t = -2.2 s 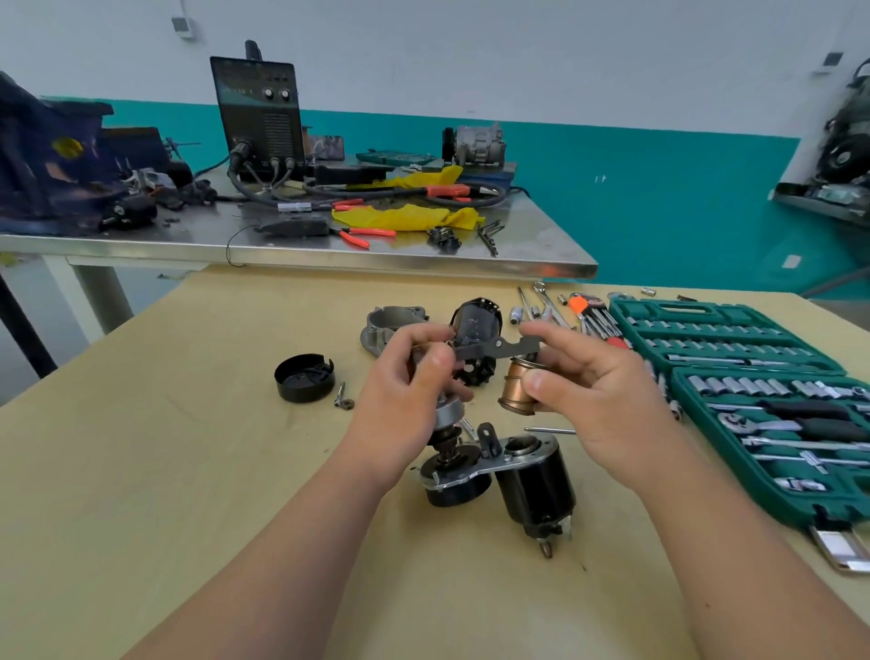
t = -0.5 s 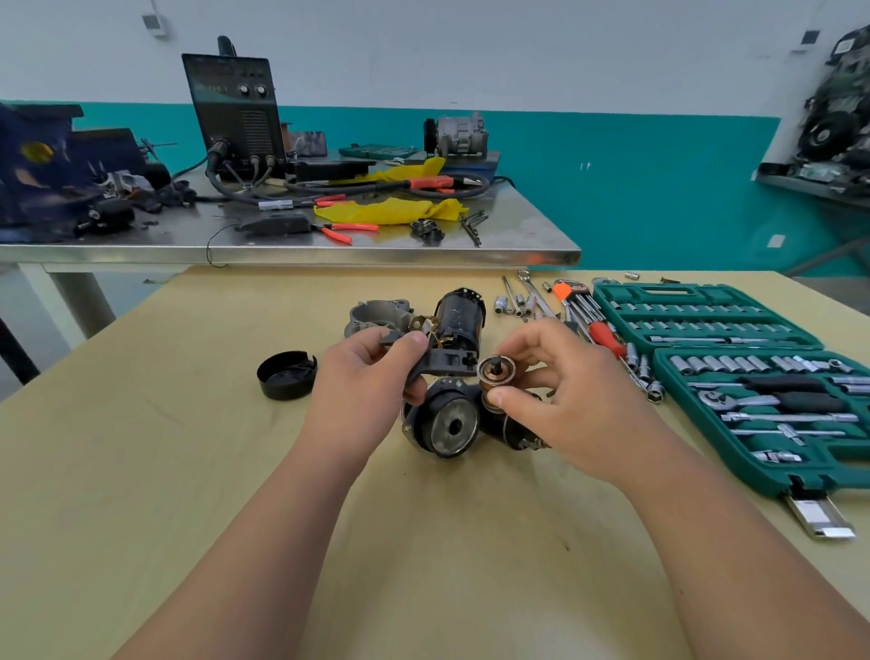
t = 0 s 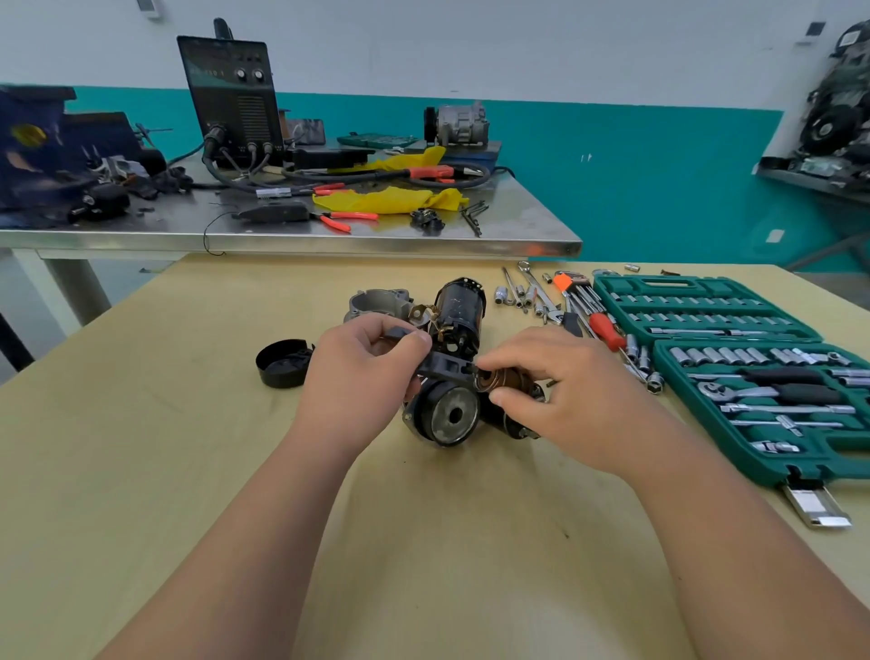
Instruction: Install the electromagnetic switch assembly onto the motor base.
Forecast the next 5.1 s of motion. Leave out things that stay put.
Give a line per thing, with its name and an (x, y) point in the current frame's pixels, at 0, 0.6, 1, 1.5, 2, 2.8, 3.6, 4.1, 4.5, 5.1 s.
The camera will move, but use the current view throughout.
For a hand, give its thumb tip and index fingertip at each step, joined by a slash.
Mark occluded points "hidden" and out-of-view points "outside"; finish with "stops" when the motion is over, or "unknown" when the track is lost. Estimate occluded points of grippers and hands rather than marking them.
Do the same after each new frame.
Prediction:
dark plastic shift fork lever: (440, 365) (447, 373) (473, 375) (461, 362) (439, 353) (442, 358) (466, 364) (452, 360) (466, 349) (492, 333)
copper solenoid plunger with spring: (508, 382) (504, 392) (507, 382) (507, 372) (504, 370) (521, 350) (482, 341) (478, 366) (513, 351) (507, 372)
left hand: (416, 332)/(422, 340) (432, 329)/(441, 355) (469, 334)/(455, 370) (439, 322)/(454, 354) (397, 302)/(450, 337) (409, 340)/(440, 352) (450, 321)/(457, 354) (425, 335)/(444, 347) (365, 304)/(411, 306) (442, 351)/(423, 357)
right hand: (487, 388)/(465, 361) (475, 397)/(455, 328) (481, 384)/(471, 317) (485, 378)/(475, 316) (484, 379)/(469, 315) (505, 352)/(477, 316) (486, 342)/(464, 299) (464, 376)/(445, 326) (485, 365)/(472, 332) (504, 345)/(490, 337)

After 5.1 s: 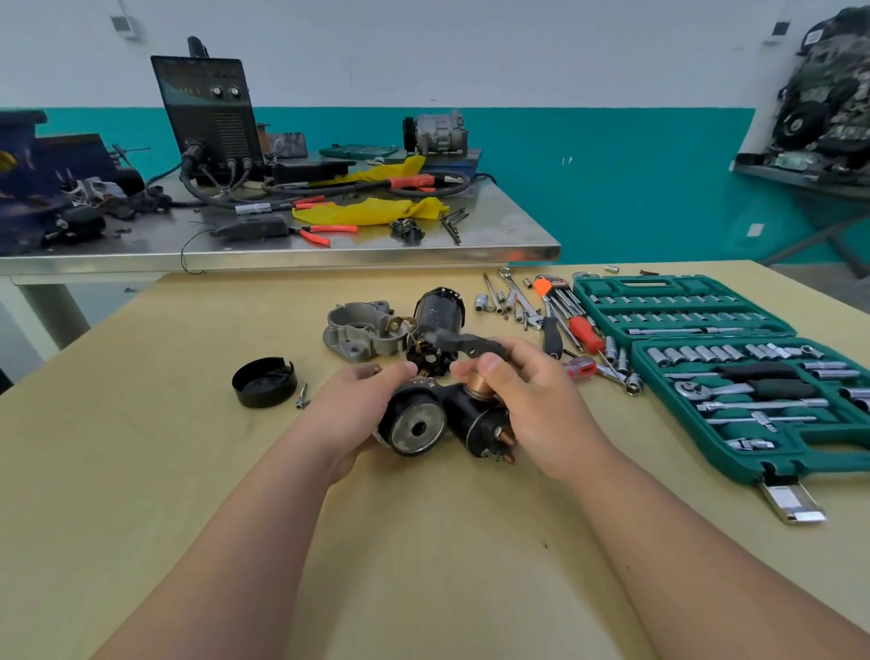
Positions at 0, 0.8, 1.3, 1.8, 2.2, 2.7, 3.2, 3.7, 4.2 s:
starter drive and black solenoid assembly: (443, 412) (453, 477) (405, 417) (404, 420) (403, 423) (402, 426) (402, 426) (401, 425) (398, 432)
dark plastic shift fork lever: (465, 344) (456, 333) (439, 351) (438, 353) (418, 357) (409, 360) (403, 362) (402, 364) (398, 370)
copper solenoid plunger with spring: (481, 382) (471, 377) (465, 391) (475, 384) (446, 384) (437, 391) (432, 388) (432, 384) (425, 392)
left hand: (417, 363)/(401, 369) (424, 355)/(436, 386) (347, 304)/(382, 330) (355, 305)/(373, 324) (344, 305)/(369, 330) (348, 305)/(377, 333) (354, 307)/(369, 328) (388, 343)/(370, 334) (386, 345)/(365, 334)
right hand: (477, 355)/(463, 348) (466, 347)/(447, 336) (451, 366)/(443, 347) (453, 361)/(439, 346) (429, 361)/(418, 345) (406, 370)/(398, 354) (430, 366)/(398, 334) (439, 388)/(415, 348) (416, 403)/(397, 334)

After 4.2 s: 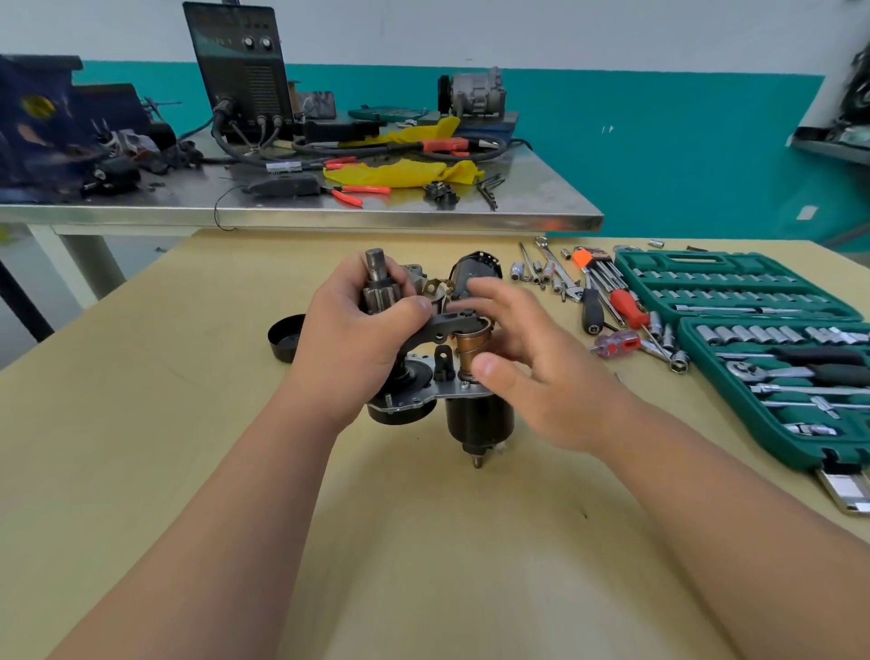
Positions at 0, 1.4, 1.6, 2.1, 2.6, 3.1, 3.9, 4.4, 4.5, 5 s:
starter drive and black solenoid assembly: (440, 389) (452, 392) (443, 392) (436, 386) (434, 388) (445, 389) (488, 416) (493, 417) (494, 420) (467, 406)
dark plastic shift fork lever: (443, 327) (455, 327) (446, 326) (431, 326) (439, 327) (448, 327) (473, 356) (487, 353) (490, 353) (545, 301)
copper solenoid plunger with spring: (472, 350) (487, 355) (478, 352) (470, 351) (475, 353) (482, 348) (515, 372) (529, 371) (532, 371) (598, 334)
left hand: (431, 300)/(411, 287) (418, 262)/(433, 272) (411, 259)/(422, 272) (401, 266)/(416, 275) (400, 265)/(420, 286) (406, 261)/(424, 283) (438, 315)/(460, 349) (441, 282)/(471, 330) (441, 269)/(476, 324) (407, 270)/(432, 319)
right hand: (462, 360)/(445, 288) (484, 354)/(473, 377) (474, 352)/(456, 368) (434, 384)/(443, 303) (439, 369)/(450, 303) (460, 334)/(450, 305) (491, 350)/(479, 354) (515, 352)/(489, 330) (516, 350)/(491, 333) (575, 309)/(554, 310)

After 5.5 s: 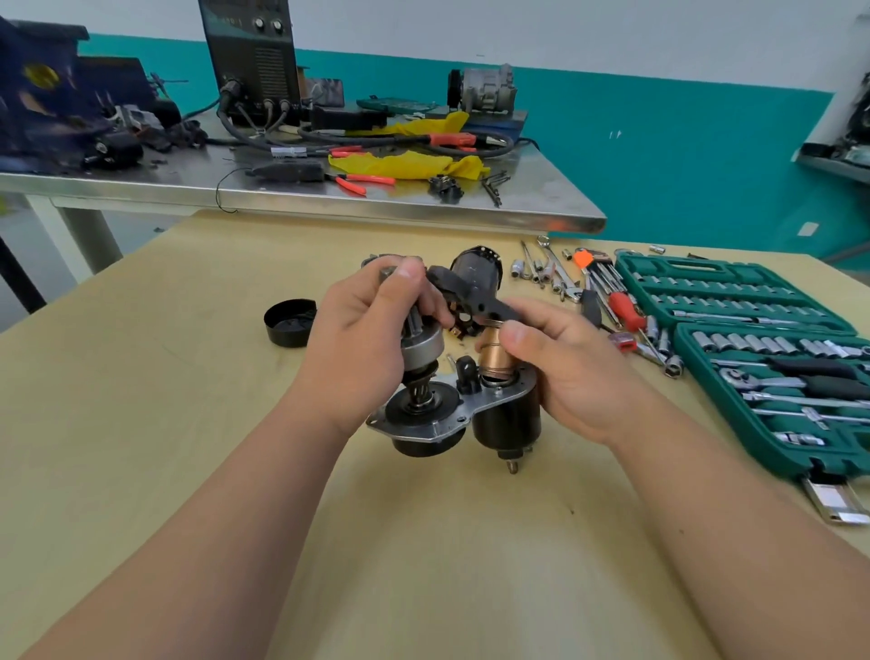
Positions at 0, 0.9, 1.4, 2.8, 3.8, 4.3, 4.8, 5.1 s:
dark plastic shift fork lever: (473, 297) (477, 320) (545, 315) (465, 348) (484, 330) (463, 337) (462, 342) (467, 343)
copper solenoid plunger with spring: (496, 354) (509, 371) (591, 355) (506, 364) (530, 360) (504, 370) stops
left hand: (412, 263)/(433, 311) (433, 240)/(432, 283) (435, 242)/(464, 280) (446, 334)/(438, 298) (436, 320)/(454, 326) (420, 318)/(445, 315) (443, 354)/(438, 342) (447, 354)/(440, 347)
right hand: (492, 332)/(469, 311) (493, 351)/(478, 332) (565, 330)/(537, 322) (484, 341)/(471, 326) (505, 334)/(482, 325) (479, 337)/(458, 324) (496, 331)/(467, 320) (513, 373)/(492, 371)

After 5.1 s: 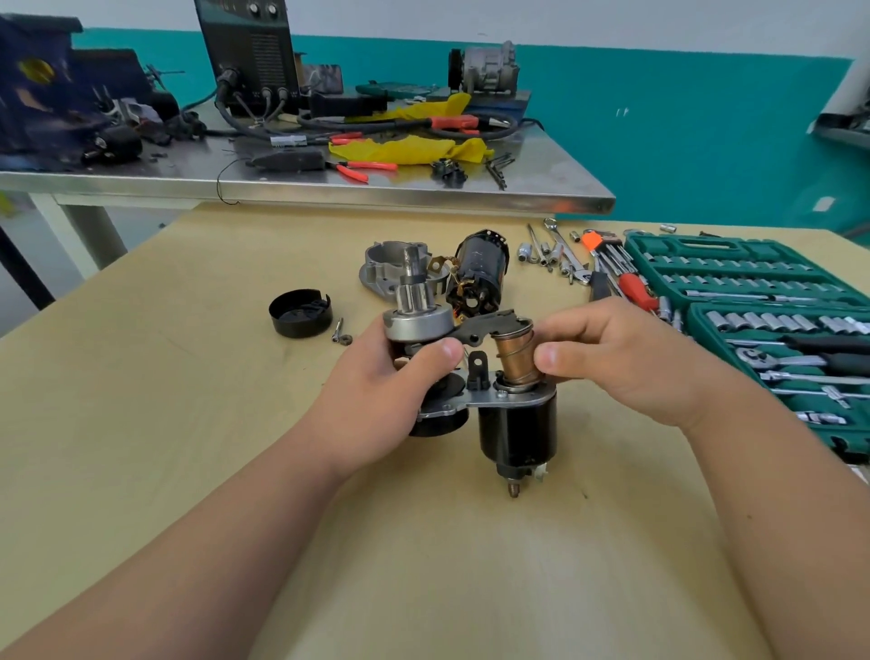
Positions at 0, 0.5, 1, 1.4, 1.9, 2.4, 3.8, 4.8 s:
starter drive and black solenoid assembly: (476, 397) (461, 404) (444, 393) (449, 395) (456, 396) (460, 391) (486, 349) (486, 349)
dark plastic shift fork lever: (476, 328) (463, 332) (447, 329) (448, 330) (455, 330) (517, 320) (461, 371) (468, 359)
copper solenoid plunger with spring: (517, 355) (499, 366) (486, 359) (489, 356) (496, 350) (578, 332) (535, 395) (548, 366)
left hand: (455, 340)/(448, 333) (445, 340)/(442, 321) (412, 314)/(433, 317) (384, 294)/(433, 303) (403, 293)/(433, 317) (391, 296)/(431, 323) (490, 370)/(512, 383) (489, 367)/(489, 313)
right hand: (523, 358)/(502, 357) (510, 372)/(480, 357) (448, 383)/(443, 302) (463, 364)/(448, 307) (459, 333)/(450, 310) (532, 323)/(524, 332) (495, 374)/(466, 344) (496, 392)/(489, 305)

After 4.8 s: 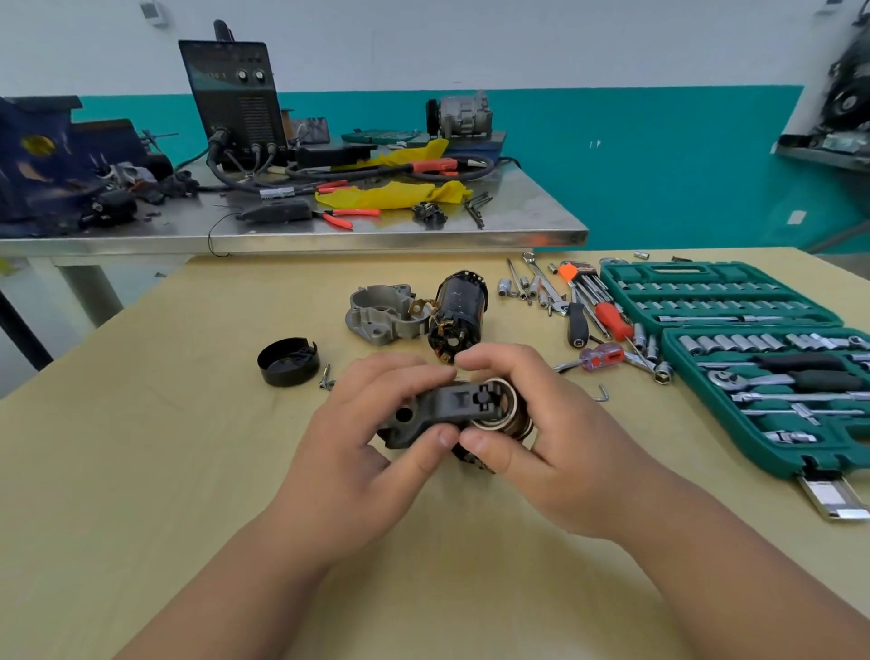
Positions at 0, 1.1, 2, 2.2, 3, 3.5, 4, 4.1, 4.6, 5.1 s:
dark plastic shift fork lever: (438, 406) (440, 416) (446, 418) (435, 464) (441, 409) (433, 421) (416, 427) (417, 431) (435, 460) (468, 449)
copper solenoid plunger with spring: (507, 411) (503, 418) (508, 414) (511, 446) (519, 416) (512, 435) (515, 439) (520, 443) (513, 446) (521, 436)
left hand: (457, 412)/(455, 360) (444, 423)/(449, 398) (470, 423)/(478, 424) (460, 469)/(453, 463) (432, 412)/(449, 388) (447, 425)/(461, 395) (457, 435)/(462, 422) (454, 440)/(459, 435) (452, 446)/(444, 453) (479, 427)/(456, 425)
right hand: (463, 437)/(447, 358) (454, 440)/(458, 408) (459, 433)/(454, 401) (459, 482)/(453, 430) (486, 425)/(489, 394) (475, 415)/(474, 414) (472, 405)/(458, 427) (477, 408)/(460, 444) (472, 377)/(474, 442) (484, 363)/(499, 428)

